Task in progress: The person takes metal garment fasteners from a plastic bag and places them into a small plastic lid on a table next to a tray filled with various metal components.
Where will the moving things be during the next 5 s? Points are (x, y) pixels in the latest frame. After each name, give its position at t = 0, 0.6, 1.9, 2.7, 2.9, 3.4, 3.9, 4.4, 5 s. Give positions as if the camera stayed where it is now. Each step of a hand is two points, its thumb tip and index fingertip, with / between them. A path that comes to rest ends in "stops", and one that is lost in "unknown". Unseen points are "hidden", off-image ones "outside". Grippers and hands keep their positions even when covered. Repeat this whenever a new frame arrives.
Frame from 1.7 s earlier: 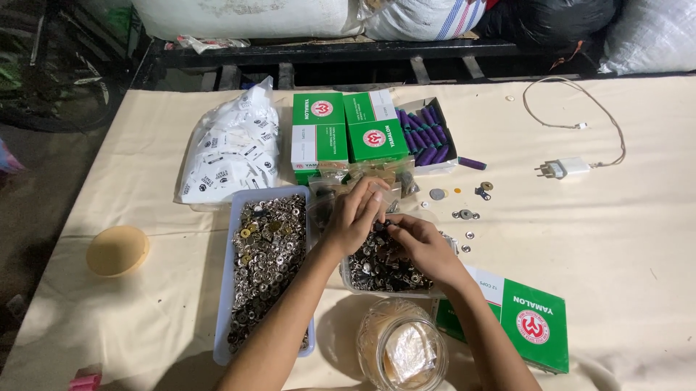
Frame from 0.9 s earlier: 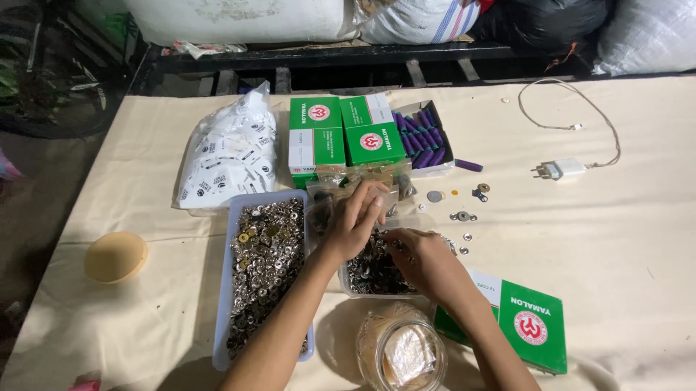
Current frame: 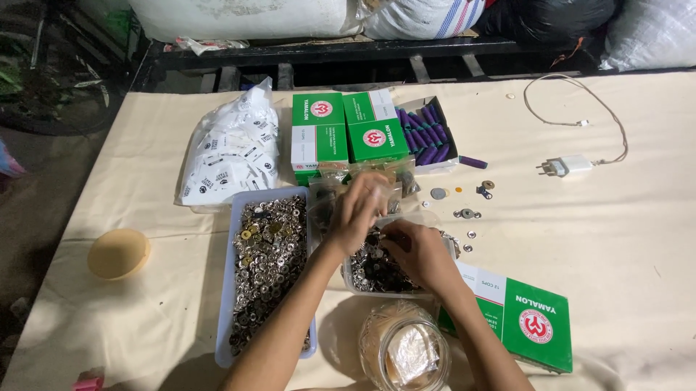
small clear plastic bag: (375, 197) (384, 211) (371, 199) (373, 200) (374, 200) (379, 204) (380, 217) (379, 225) (375, 218)
left hand: (375, 192)/(386, 184) (405, 220)/(398, 192) (370, 189)/(385, 183) (378, 198)/(386, 185) (378, 199)/(386, 184) (384, 208)/(392, 191) (395, 228)/(399, 216) (393, 230)/(400, 227) (391, 216)/(397, 214)
right hand: (386, 244)/(381, 231) (385, 246)/(387, 235) (393, 239)/(387, 228) (366, 290)/(376, 238) (369, 286)/(376, 247) (383, 236)/(380, 235) (404, 243)/(384, 231) (397, 235)/(383, 227) (402, 235)/(386, 228)

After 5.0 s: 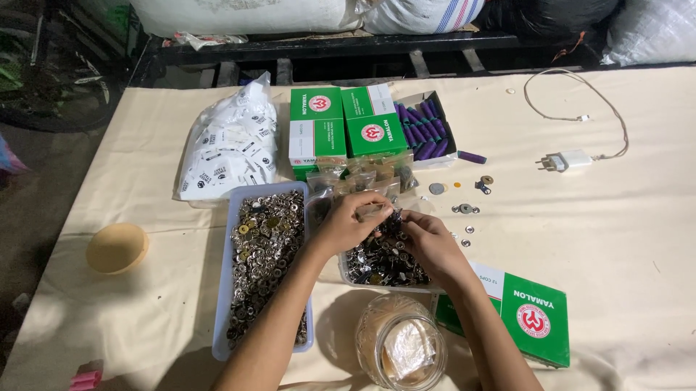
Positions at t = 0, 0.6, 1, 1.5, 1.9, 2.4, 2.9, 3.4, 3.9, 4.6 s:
small clear plastic bag: (372, 212) (370, 211) (369, 208) (371, 211) (372, 211) (377, 220) (370, 194) (367, 197) (362, 192) (368, 196)
left hand: (388, 210)/(394, 207) (392, 213)/(397, 206) (391, 208)/(395, 204) (392, 206)/(398, 204) (400, 217)/(396, 203) (386, 230)/(392, 218) (382, 201)/(367, 201) (381, 194)/(379, 188) (369, 186)/(374, 185) (379, 191)/(379, 192)
right hand: (399, 228)/(383, 222) (388, 223)/(379, 218) (389, 218)/(393, 210) (396, 215)/(399, 213) (406, 211)/(400, 212) (393, 216)/(389, 212) (388, 241)/(384, 229) (382, 236)/(382, 230) (383, 226)/(381, 218) (382, 275)/(378, 264)

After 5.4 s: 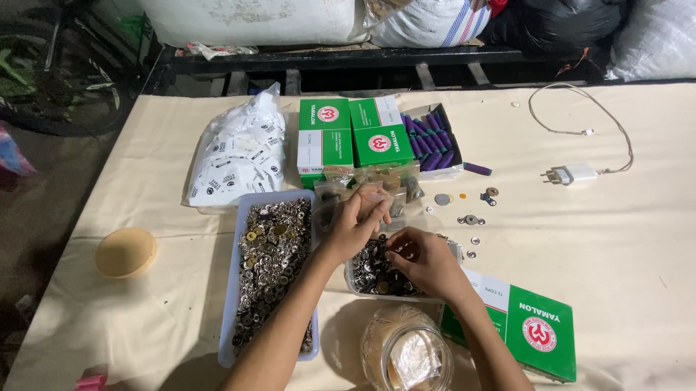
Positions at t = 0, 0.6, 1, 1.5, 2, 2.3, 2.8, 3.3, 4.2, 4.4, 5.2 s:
small clear plastic bag: (375, 204) (376, 205) (383, 209) (386, 222) (367, 201) (365, 200) (378, 205) (383, 211) (382, 203) stops
left hand: (387, 202)/(388, 200) (389, 205)/(390, 200) (398, 208)/(395, 198) (406, 241)/(400, 215) (370, 194)/(376, 192) (365, 199)/(373, 190) (389, 206)/(384, 192) (398, 216)/(391, 200) (394, 213)/(382, 212) (398, 217)/(377, 218) (393, 205)/(383, 210)
right hand: (389, 256)/(390, 247) (388, 252)/(385, 253) (414, 218)/(407, 218) (402, 225)/(405, 213) (395, 248)/(392, 239) (396, 255)/(392, 244) (404, 225)/(398, 221) (408, 225)/(407, 214) (394, 284)/(390, 272) (394, 278)/(389, 269) (395, 247)/(390, 247)

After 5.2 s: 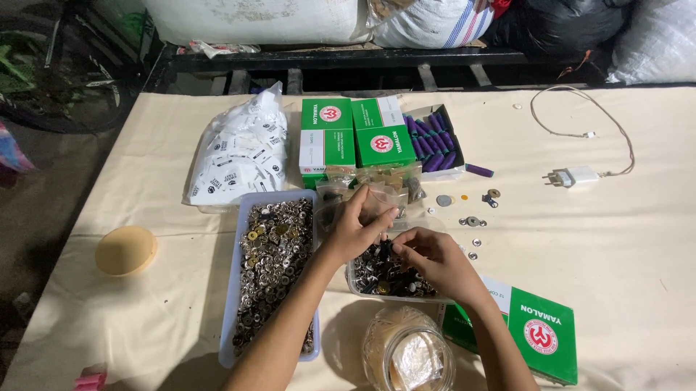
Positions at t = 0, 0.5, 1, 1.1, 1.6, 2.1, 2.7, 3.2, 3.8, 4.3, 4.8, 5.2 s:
small clear plastic bag: (382, 204) (387, 208) (388, 213) (387, 214) (389, 218) (385, 209) (385, 210) (389, 210) (377, 205) (376, 205) (385, 210) (389, 221)
left hand: (395, 206)/(385, 211) (406, 227)/(389, 203) (393, 229)/(388, 218) (394, 230)/(393, 219) (399, 221)/(398, 218) (402, 222)/(385, 226) (394, 222)/(385, 219) (410, 224)/(388, 212) (381, 201)/(389, 201) (381, 200)/(386, 210) (394, 207)/(390, 204) (404, 242)/(392, 211)
right hand: (396, 248)/(392, 248) (401, 238)/(401, 236) (406, 229)/(404, 229) (404, 231)/(404, 229) (404, 241)/(406, 220) (378, 285)/(379, 255) (390, 264)/(384, 251) (391, 265)/(388, 250) (397, 271)/(391, 246) (386, 278)/(385, 257) (396, 237)/(393, 230) (404, 229)/(395, 225)

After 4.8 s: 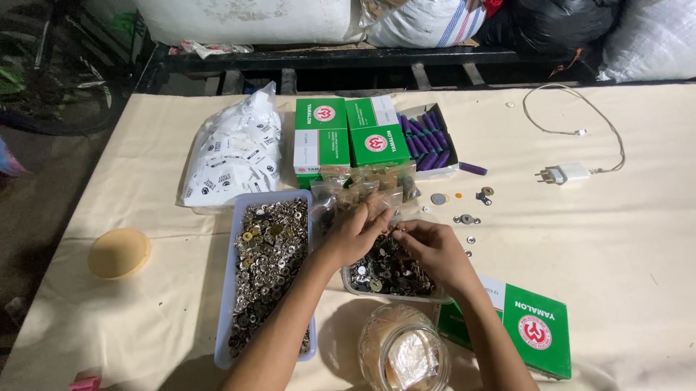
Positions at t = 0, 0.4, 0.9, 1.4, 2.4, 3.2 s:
left hand: (390, 206)/(385, 203) (399, 241)/(388, 210) (384, 227)/(384, 227) (394, 235)/(387, 230) (399, 217)/(387, 225) (388, 213)/(386, 218)
right hand: (392, 236)/(389, 229) (400, 228)/(390, 224) (409, 237)/(393, 221) (406, 235)/(397, 222) (418, 255)/(409, 244) (362, 278)/(382, 261)

